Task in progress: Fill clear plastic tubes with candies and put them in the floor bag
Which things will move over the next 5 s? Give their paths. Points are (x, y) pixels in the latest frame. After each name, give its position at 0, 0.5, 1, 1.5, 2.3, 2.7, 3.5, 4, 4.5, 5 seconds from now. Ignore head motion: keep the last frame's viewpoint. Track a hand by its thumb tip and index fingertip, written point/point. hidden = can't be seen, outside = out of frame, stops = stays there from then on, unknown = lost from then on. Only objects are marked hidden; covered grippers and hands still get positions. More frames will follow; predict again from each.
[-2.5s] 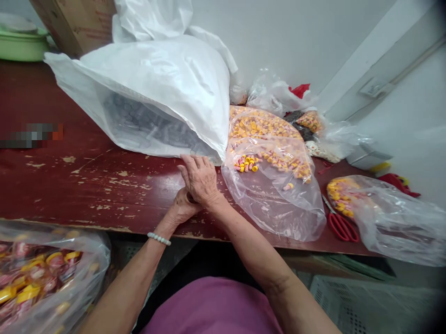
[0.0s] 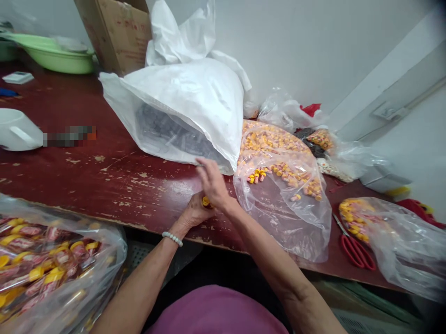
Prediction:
bunch of clear plastic tubes: (206, 201) (200, 202) (174, 215) hidden hidden hidden hidden hidden hidden hidden
bunch of clear plastic tubes: hidden hidden hidden hidden hidden hidden (204, 188) (201, 194) (205, 192) (198, 203)
left hand: (217, 205)/(218, 195) (215, 213)/(215, 203) (181, 226)/(177, 213) (7, 255)/outside (172, 153)/(169, 142) (189, 144)/(184, 134) (203, 190)/(208, 181) (200, 188)/(198, 182) (213, 192)/(213, 179) (199, 219)/(199, 192)
right hand: (204, 167)/(200, 157) (205, 223)/(199, 195) (177, 240)/(178, 200) (202, 212)/(202, 200) (208, 207)/(203, 205) (210, 205)/(205, 203) (213, 197)/(210, 180) (210, 196)/(209, 191) (206, 193)/(204, 185) (217, 201)/(214, 187)

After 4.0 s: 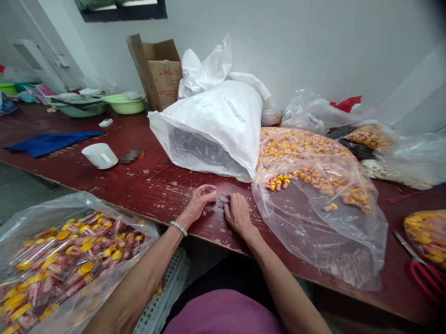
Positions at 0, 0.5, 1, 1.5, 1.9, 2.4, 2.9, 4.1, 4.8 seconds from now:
bunch of clear plastic tubes: (218, 200) (221, 198) (217, 209) (230, 203) (223, 205) (213, 200) (210, 195) (216, 196) (230, 204)
left hand: (216, 194)/(215, 189) (227, 198)/(228, 187) (217, 224)/(218, 199) (228, 218)/(230, 213) (223, 210)/(225, 191) (226, 207)/(220, 196) (221, 200)/(216, 191) (225, 202)/(219, 188) (241, 214)/(237, 199)
right hand: (227, 203)/(226, 198) (222, 199)/(221, 192) (235, 207)/(231, 194) (238, 202)/(236, 190) (222, 204)/(224, 198) (221, 196)/(223, 181) (222, 165)/(224, 158) (221, 204)/(223, 186) (277, 184)/(276, 184)

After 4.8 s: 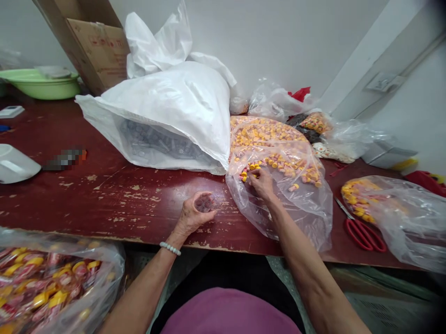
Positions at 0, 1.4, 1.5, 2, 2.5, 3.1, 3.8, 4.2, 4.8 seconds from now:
pink candy with yellow cap: hidden hidden (244, 173) (217, 204) (215, 201) (214, 203) (215, 203) (216, 202) hidden
pink candy with yellow cap: hidden hidden hidden hidden hidden (228, 193) (204, 207) stops
right hand: (249, 174)/(248, 174) (243, 175)/(242, 175) (243, 178)/(241, 177) (223, 204)/(217, 190) (247, 180)/(243, 174) (226, 193)/(221, 191) (221, 217)/(207, 196) (255, 169)/(255, 166) (206, 193)/(207, 186)

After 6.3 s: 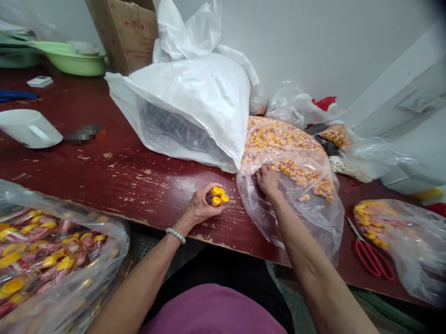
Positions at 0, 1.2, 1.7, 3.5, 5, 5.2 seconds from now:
bunch of clear plastic tubes: (217, 197) (214, 198) (203, 204) hidden hidden hidden
left hand: (223, 206)/(222, 187) (221, 208)/(220, 187) (221, 216)/(220, 206) unknown
right hand: (258, 172)/(257, 171) (219, 208)/(206, 194) (204, 231)/(204, 196) (194, 223)/(191, 213) (209, 194)/(204, 193) (208, 195)/(203, 193)

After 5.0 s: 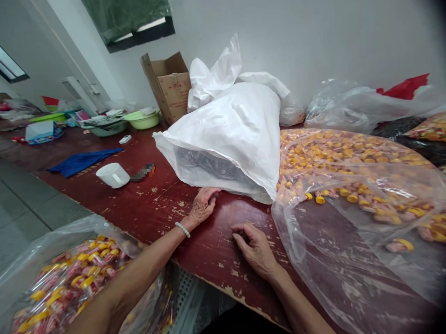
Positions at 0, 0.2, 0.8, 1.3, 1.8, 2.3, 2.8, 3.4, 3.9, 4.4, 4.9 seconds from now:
bunch of clear plastic tubes: hidden (217, 218) (210, 216) (192, 219) (207, 227) (211, 224) (180, 210) (186, 210) (208, 218) (229, 230) (233, 227)
left hand: (212, 198)/(219, 190) (213, 201)/(213, 190) (190, 209)/(190, 203) (184, 229)/(185, 221) (206, 236)/(202, 211) (220, 234)/(217, 221) (193, 208)/(186, 205) (197, 208)/(191, 203) (214, 235)/(213, 207) (242, 245)/(236, 217) (246, 242)/(241, 216)
right hand: (237, 234)/(231, 231) (237, 235)/(231, 232) (225, 217)/(221, 207) (211, 214)/(208, 216) (208, 226)/(210, 217) (204, 233)/(212, 210) (184, 181)/(191, 171) (196, 201)/(197, 189) (207, 225)/(215, 199) (224, 251)/(237, 214) (300, 193)/(297, 191)

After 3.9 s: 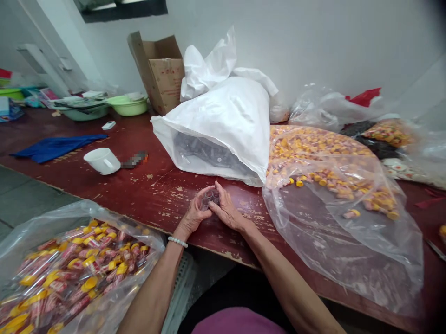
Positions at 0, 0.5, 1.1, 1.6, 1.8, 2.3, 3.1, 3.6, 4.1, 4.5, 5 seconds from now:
bunch of clear plastic tubes: (210, 198) (229, 207) (232, 205) (230, 206) (235, 208) stops
pink candy with yellow cap: hidden hidden hidden hidden hidden hidden (254, 201) (244, 205) stops
left hand: (217, 211)/(214, 188) (240, 218)/(234, 197) (243, 216)/(237, 196) (243, 213)/(235, 195) (245, 217)/(240, 198) (247, 220)/(242, 199) stops
right hand: (209, 203)/(215, 182) (225, 223)/(235, 194) (286, 178)/(283, 177) (281, 180)/(282, 178) (297, 188)/(295, 189) (298, 198)/(297, 196) (250, 202)/(248, 193) (263, 208)/(252, 191) (295, 199)/(294, 197) (256, 212)/(247, 203) (276, 213)/(265, 192)

